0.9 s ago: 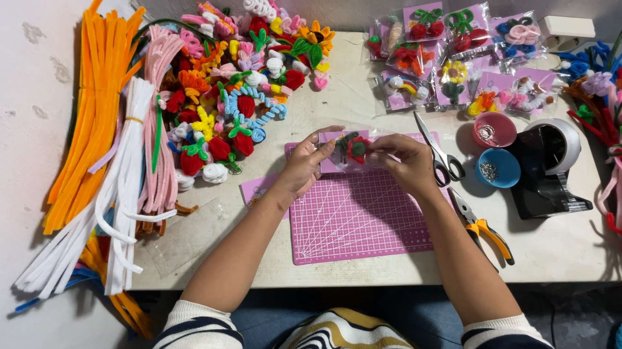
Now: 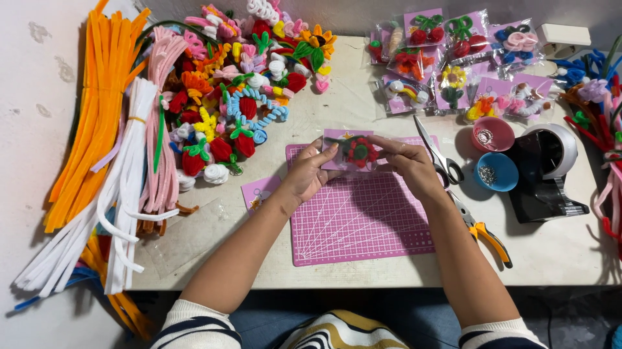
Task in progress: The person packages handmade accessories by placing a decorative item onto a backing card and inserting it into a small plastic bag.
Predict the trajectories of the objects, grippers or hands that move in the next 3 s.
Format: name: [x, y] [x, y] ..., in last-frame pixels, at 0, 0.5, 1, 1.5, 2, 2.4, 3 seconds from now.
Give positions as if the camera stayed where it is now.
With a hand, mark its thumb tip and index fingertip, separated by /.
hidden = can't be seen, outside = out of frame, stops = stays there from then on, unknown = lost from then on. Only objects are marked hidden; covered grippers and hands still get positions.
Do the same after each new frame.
clear bag with red flower and purple card: [351, 151] [351, 152] [348, 152] [337, 140] [393, 151] [362, 170] [359, 166]
left hand: [336, 146]/[338, 141] [333, 140]/[334, 143] [335, 139]/[338, 144] [320, 127]/[326, 134] [350, 151]/[352, 133] [351, 146]/[359, 141] [342, 145]/[352, 144]
right hand: [387, 158]/[370, 135] [393, 148]/[376, 148] [377, 157]/[376, 153] [401, 141]/[404, 119] [415, 132]/[405, 133] [386, 143]/[377, 146] [383, 146]/[377, 148]

